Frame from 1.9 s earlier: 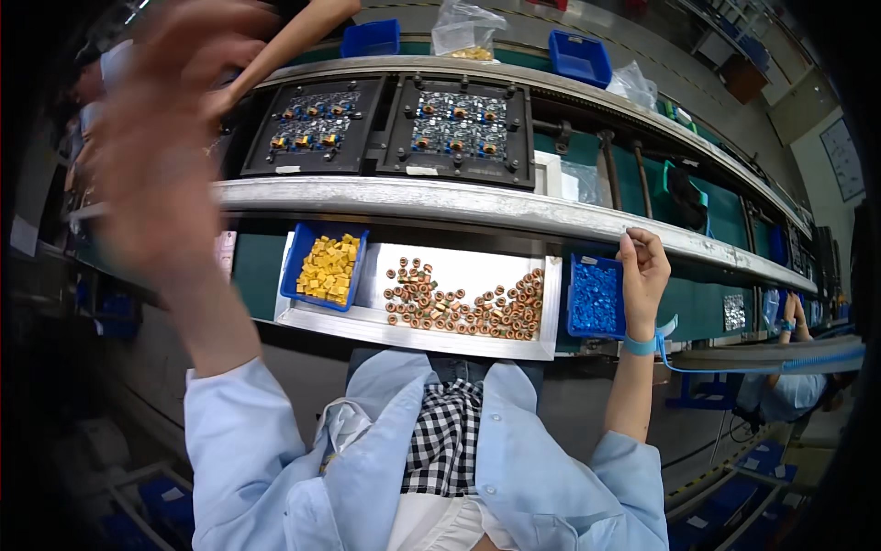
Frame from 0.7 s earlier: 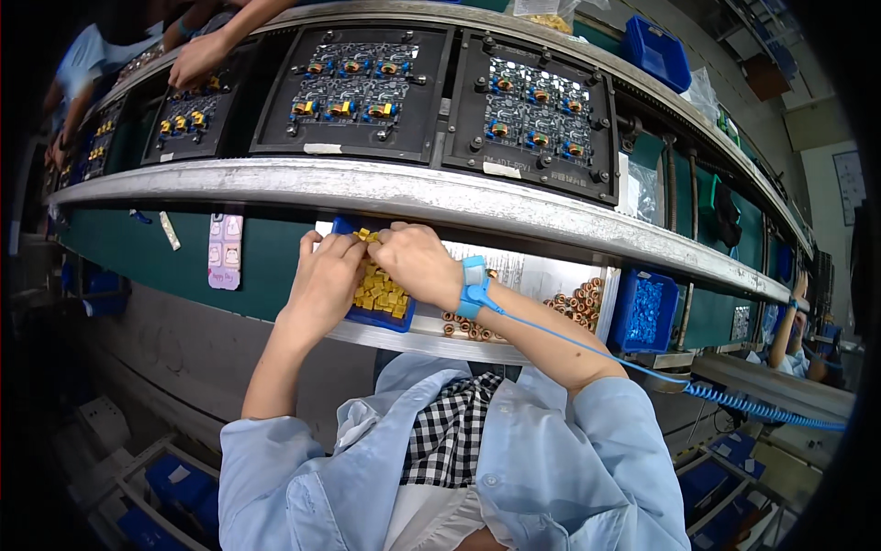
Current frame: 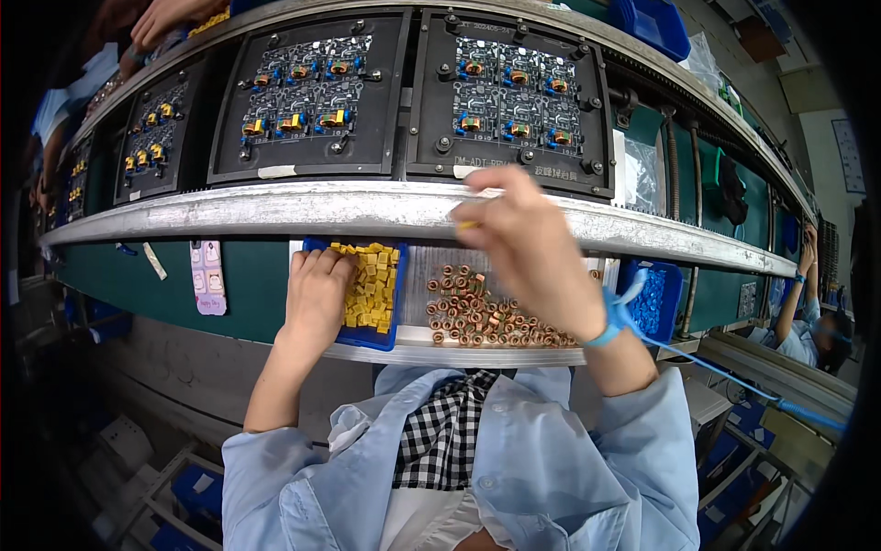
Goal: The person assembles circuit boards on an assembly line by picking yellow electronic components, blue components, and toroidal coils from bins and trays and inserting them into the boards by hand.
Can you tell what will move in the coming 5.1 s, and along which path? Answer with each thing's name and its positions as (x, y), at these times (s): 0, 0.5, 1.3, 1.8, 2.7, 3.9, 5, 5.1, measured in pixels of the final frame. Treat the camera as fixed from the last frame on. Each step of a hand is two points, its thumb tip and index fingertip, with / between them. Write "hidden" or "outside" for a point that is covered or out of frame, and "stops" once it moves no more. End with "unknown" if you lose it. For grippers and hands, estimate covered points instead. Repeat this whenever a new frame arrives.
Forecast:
yellow box capacitor: (468, 225) (594, 117) (584, 130) (574, 150) hidden hidden hidden hidden
left hand: (348, 275)/(350, 260) (369, 283)/(376, 265) (373, 292)/(381, 278) (360, 289)/(368, 278) (602, 344)/(606, 338) (640, 331)/(637, 333) (642, 344)/(641, 347) (642, 344)/(641, 347)
right hand: (480, 229)/(461, 215) (595, 126)/(586, 115) (591, 133)/(586, 123) (572, 165)/(569, 154) (647, 307)/(646, 296) (583, 74)/(582, 74) stops

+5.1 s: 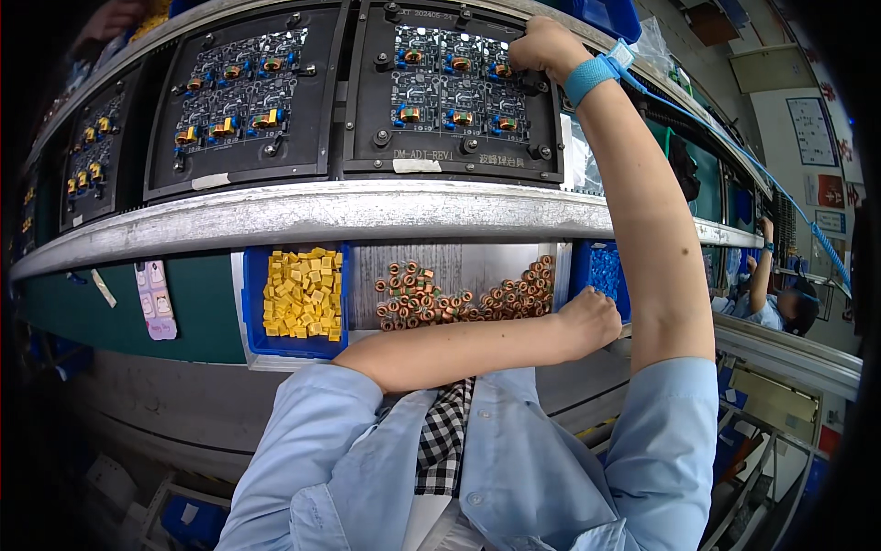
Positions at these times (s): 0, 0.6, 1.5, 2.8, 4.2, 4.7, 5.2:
left hand: (599, 321)/(598, 324) (586, 350)/(585, 352) (477, 64)/(488, 69) (381, 59)/(393, 63) (414, 38)/(413, 46) (407, 46)/(396, 52) (412, 42)/(399, 46)
right hand: (516, 57)/(521, 55) (515, 56)/(517, 53) (498, 73)/(492, 53) (467, 31)/(469, 22) (604, 292)/(603, 286) (595, 285)/(596, 278) (593, 283)/(594, 276)

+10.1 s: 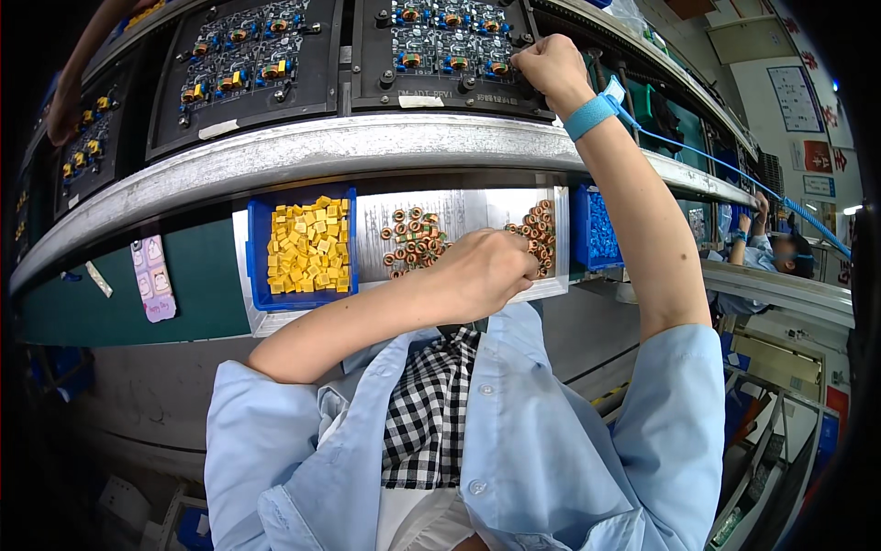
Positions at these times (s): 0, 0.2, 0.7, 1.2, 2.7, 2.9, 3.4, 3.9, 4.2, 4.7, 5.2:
right hand: (522, 61)/(524, 65) (519, 64)/(521, 68) (511, 54)/(514, 55) (513, 58)/(520, 58) (531, 87)/(508, 62) (525, 87)/(501, 63) (607, 196)/(602, 183) (597, 233)/(594, 226) (601, 228)/(599, 223) (609, 222)/(608, 221) (605, 199)/(599, 186)

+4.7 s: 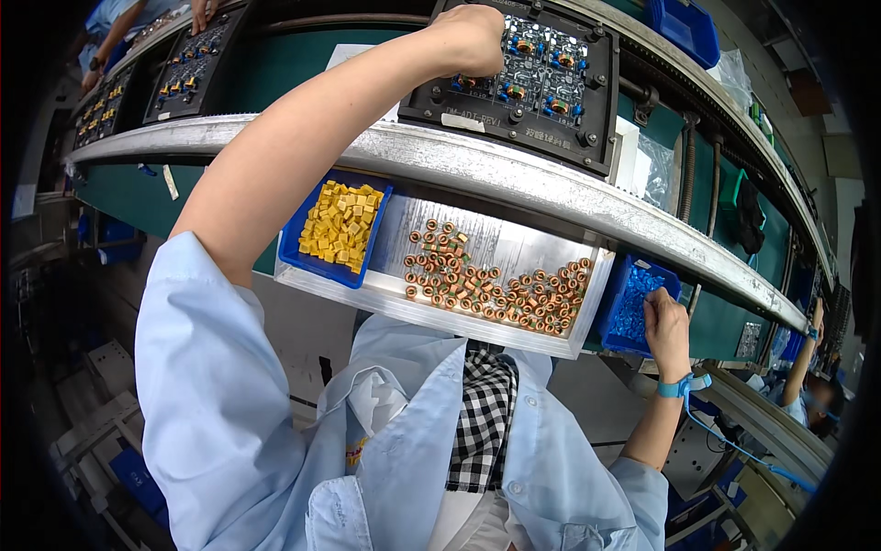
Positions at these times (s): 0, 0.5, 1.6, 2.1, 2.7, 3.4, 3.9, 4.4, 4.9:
black pallet of circuit boards with coils: (520, 77) (520, 77) (520, 77) (520, 77) (519, 69) (495, 63) (317, 55) (345, 36) (345, 36)
black pallet of circuit boards without coils: hidden hidden hidden hidden hidden (806, 266) (795, 254) (780, 236) (700, 157)
left hand: (489, 67)/(480, 67) (474, 71)/(468, 73) (415, 23)/(412, 25) (422, 22)/(420, 24) (439, 54)/(438, 48) (392, 55)/(393, 44) (230, 74)/(228, 70) (590, 299)/(600, 298) (627, 304)/(634, 298)
right hand: (651, 305)/(650, 305) (637, 280)/(634, 264) (545, 67)/(550, 72) (553, 79)/(558, 80) (549, 74)/(554, 81) (656, 113)/(653, 110) (772, 277)/(775, 275) (759, 256)/(758, 259) (647, 181)/(643, 180)

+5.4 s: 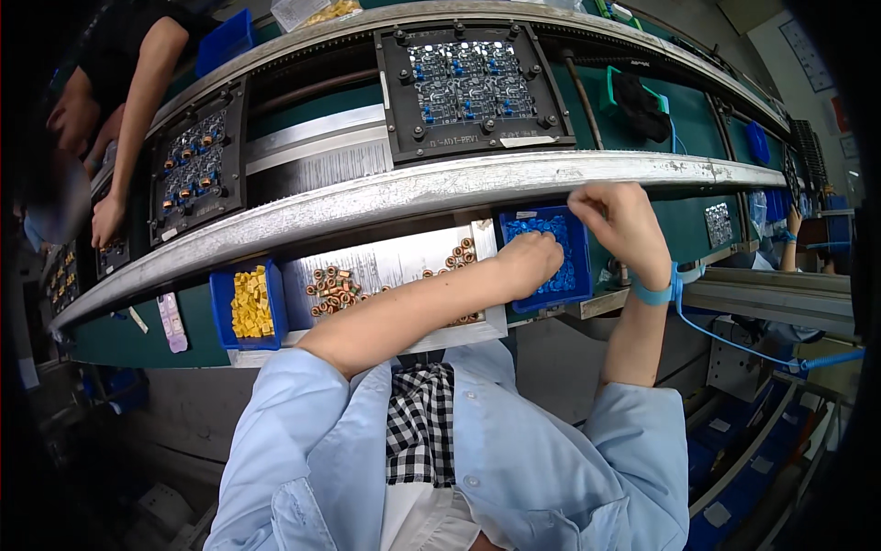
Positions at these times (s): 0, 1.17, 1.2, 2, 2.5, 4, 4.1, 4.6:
bunch of blue disc capacitors: hidden (384, 113) (378, 114) (364, 119) stops
left hand: (536, 260)/(542, 260) (374, 115)/(380, 106) (365, 117)/(371, 107) (356, 119)/(359, 111) (385, 76)/(390, 72) (400, 79)/(397, 81) (401, 79)/(400, 77) (401, 68)/(398, 68)
right hand: (582, 210)/(578, 207) (558, 261)/(557, 258) (559, 264)/(557, 261) (491, 132)/(486, 127) (497, 99)/(490, 90) (487, 67)/(485, 64) (481, 62)/(479, 60) (487, 54)/(495, 54)

